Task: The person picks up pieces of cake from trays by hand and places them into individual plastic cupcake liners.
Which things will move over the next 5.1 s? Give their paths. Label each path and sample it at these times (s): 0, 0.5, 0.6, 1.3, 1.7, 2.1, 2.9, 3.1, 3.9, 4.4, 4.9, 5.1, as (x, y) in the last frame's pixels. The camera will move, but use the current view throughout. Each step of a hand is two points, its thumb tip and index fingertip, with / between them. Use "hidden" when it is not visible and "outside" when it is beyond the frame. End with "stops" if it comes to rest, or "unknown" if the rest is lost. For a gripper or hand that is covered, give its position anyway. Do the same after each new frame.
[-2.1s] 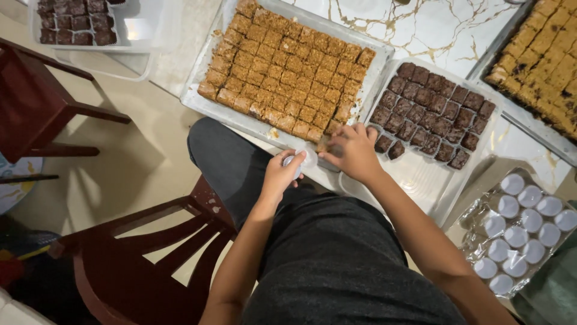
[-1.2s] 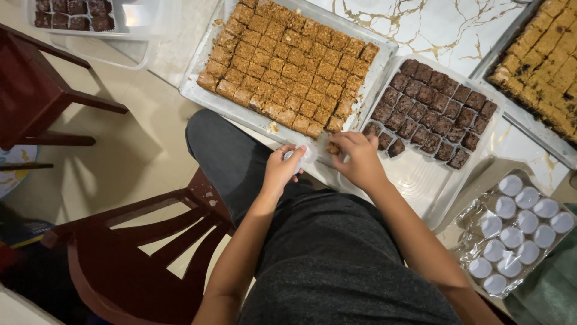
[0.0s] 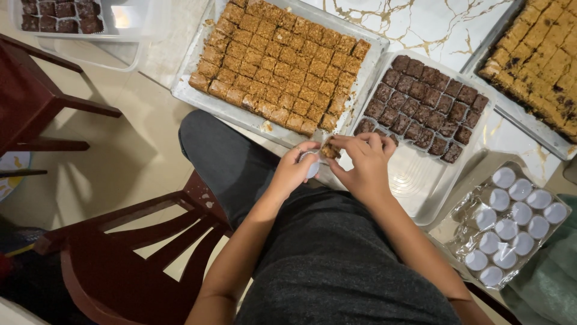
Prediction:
golden cake square: (331, 150) (328, 153) (329, 153) (327, 150) (327, 150) (327, 149) (326, 149) (327, 150) (327, 149) (322, 149) (303, 142) (308, 144)
stack of white cupcake liners: (309, 165) (308, 167) (309, 169) (307, 166) (308, 166) (308, 166) (307, 167) (308, 167) (308, 166) (304, 166) (290, 163) (294, 163)
single translucent cupcake liner: (324, 144) (325, 150) (326, 150) (328, 147) (329, 147) (328, 147) (327, 148) (328, 148) (328, 148) (323, 148) (304, 140) (308, 142)
left hand: (314, 155)/(319, 146) (307, 143)/(323, 141) (313, 147)/(325, 143) (317, 154)/(320, 142) (319, 154)/(320, 141) (317, 151)/(319, 139) (316, 150)/(319, 139) (317, 152)/(320, 139) (315, 151)/(320, 139) (312, 151)/(315, 139) (294, 146)/(296, 135) (298, 145)/(301, 135)
right hand: (327, 160)/(334, 144) (330, 168)/(333, 144) (330, 169)/(333, 145) (337, 164)/(341, 156) (341, 159)/(342, 153) (341, 159)/(344, 154) (339, 156)/(342, 149) (338, 157)/(343, 143) (344, 155)/(346, 142) (340, 151)/(343, 147) (330, 145)/(330, 140) (331, 147)/(333, 136)

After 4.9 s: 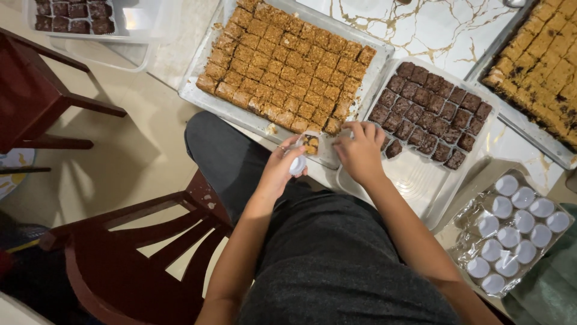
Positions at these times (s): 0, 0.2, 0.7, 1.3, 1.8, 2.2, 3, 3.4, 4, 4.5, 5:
golden cake square: (310, 144) (315, 146) (337, 151) (357, 149) (415, 165) (404, 151) stops
stack of white cupcake liners: (297, 164) (301, 165) (317, 172) (329, 173) (326, 170) stops
single translucent cupcake liner: (311, 143) (316, 144) (337, 149) (356, 151) (413, 164) (405, 154) stops
left hand: (302, 148)/(304, 137) (306, 147)/(308, 137) (323, 156)/(330, 139) (334, 155)/(341, 139) (329, 152)/(339, 139) (327, 154)/(338, 147) (327, 160)/(336, 152) stops
right hand: (337, 148)/(337, 142) (338, 149)/(341, 139) (336, 163)/(345, 135) (353, 156)/(360, 141) (407, 164)/(424, 158) (397, 150)/(413, 149) (367, 148)/(366, 141) (408, 164)/(420, 157) (385, 163)/(392, 161) (364, 157)/(364, 153) (379, 161)/(378, 156)

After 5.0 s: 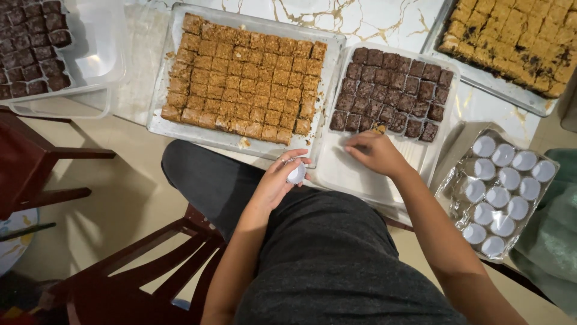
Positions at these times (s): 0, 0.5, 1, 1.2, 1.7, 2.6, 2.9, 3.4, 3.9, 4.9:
golden cake square: (302, 127) (302, 127) (302, 127) (302, 127) (302, 127) (296, 134) (296, 133) (297, 133) (288, 142) (293, 161)
stack of white cupcake liners: (296, 172) (297, 167) (305, 173) (305, 171) (283, 169) (266, 169) (264, 169) (265, 172) (268, 170) (272, 168)
single translucent cupcake liner: hidden hidden hidden hidden (292, 161) (282, 162) (277, 162) (276, 162) (277, 166) (286, 162)
left hand: (296, 162)/(305, 153) (290, 163)/(300, 147) (305, 171)/(314, 160) (305, 168)/(313, 158) (298, 166)/(298, 162) (277, 164)/(278, 162) (272, 162)/(269, 159) (273, 165)/(267, 165) (276, 169)/(267, 172) (283, 157)/(280, 159)
right hand: (348, 151)/(347, 146) (314, 167)/(323, 166) (305, 169)/(316, 159) (309, 166)/(315, 160) (305, 160)/(307, 150) (290, 147)/(293, 138) (295, 134)/(295, 124) (297, 144)/(300, 134) (288, 156)/(290, 137) (293, 173)/(294, 155)

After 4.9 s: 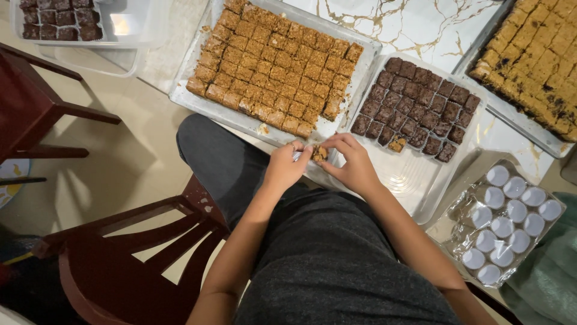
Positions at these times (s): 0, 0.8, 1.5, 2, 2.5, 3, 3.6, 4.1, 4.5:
golden cake square: (319, 153) (336, 157) (411, 149) stops
stack of white cupcake liners: (297, 156) (310, 168) (307, 169) (307, 168) (306, 168) (308, 160) (310, 159) (303, 156) (306, 161)
single translucent cupcake liner: (315, 152) (332, 157) (411, 152) stops
left hand: (310, 147)/(306, 150) (324, 161)/(324, 148) (321, 160)/(324, 153) (319, 160)/(323, 153) (319, 160)/(322, 153) (311, 160)/(317, 148) (322, 156)/(325, 152) (319, 153)/(318, 152) (313, 145)/(315, 153)
right hand: (319, 164)/(323, 146) (336, 168)/(338, 147) (409, 158)/(421, 147) (406, 161)/(424, 152) (353, 141)/(354, 135) (351, 160)/(351, 150) (333, 155)/(332, 145) (323, 159)/(324, 149) (317, 156)/(320, 156)

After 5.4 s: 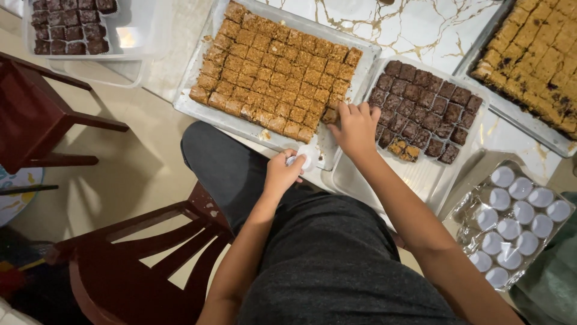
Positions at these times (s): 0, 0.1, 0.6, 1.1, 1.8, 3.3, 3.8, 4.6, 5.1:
golden cake square: (330, 116) (328, 119) (334, 116) (334, 116) (332, 116) (333, 117) (329, 135) (312, 149) (321, 150)
single translucent cupcake liner: (307, 156) (307, 157) (307, 157) (308, 157) (306, 157) (306, 157) (306, 157) (308, 149) (316, 149)
right hand: (331, 128)/(339, 107) (328, 131)/(337, 114) (342, 110)/(345, 107) (338, 128)/(349, 117) (344, 118)/(348, 119) (331, 130)/(343, 107) (327, 147)/(334, 120) (314, 159)/(318, 147) (319, 162)/(325, 143)

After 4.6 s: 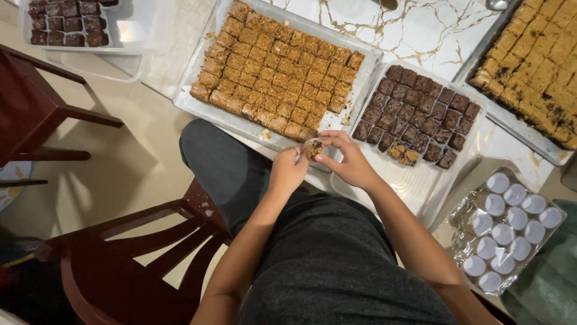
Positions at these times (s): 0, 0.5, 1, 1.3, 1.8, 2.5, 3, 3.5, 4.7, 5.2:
golden cake square: (315, 149) (324, 151) (328, 154) (327, 152) (334, 143) (328, 151) (330, 157) (355, 158) (426, 160) (432, 174)
stack of white cupcake liners: (298, 157) (300, 158) (312, 171) (311, 171) (298, 168) (316, 166) (322, 168) hidden (313, 181) (324, 186)
single translucent cupcake liner: (311, 149) (319, 149) (325, 151) (322, 151) (328, 144) (327, 153) (328, 158) (351, 158) (426, 164) (431, 177)
left hand: (307, 149)/(306, 150) (311, 147)/(313, 155) (318, 150)/(324, 145) (314, 150)/(320, 149) (301, 142)/(310, 139) (332, 168)/(328, 136) (333, 170)/(328, 143) (342, 176)/(335, 141) (326, 175)/(326, 166) (339, 192)/(331, 192)
right hand: (317, 159)/(321, 147) (322, 163)/(329, 144) (325, 165)/(334, 140) (324, 166)/(334, 146) (334, 156)/(341, 140) (327, 179)/(333, 144) (336, 176)/(332, 149) (359, 172)/(358, 155) (429, 171)/(440, 160) (388, 179)/(392, 179)

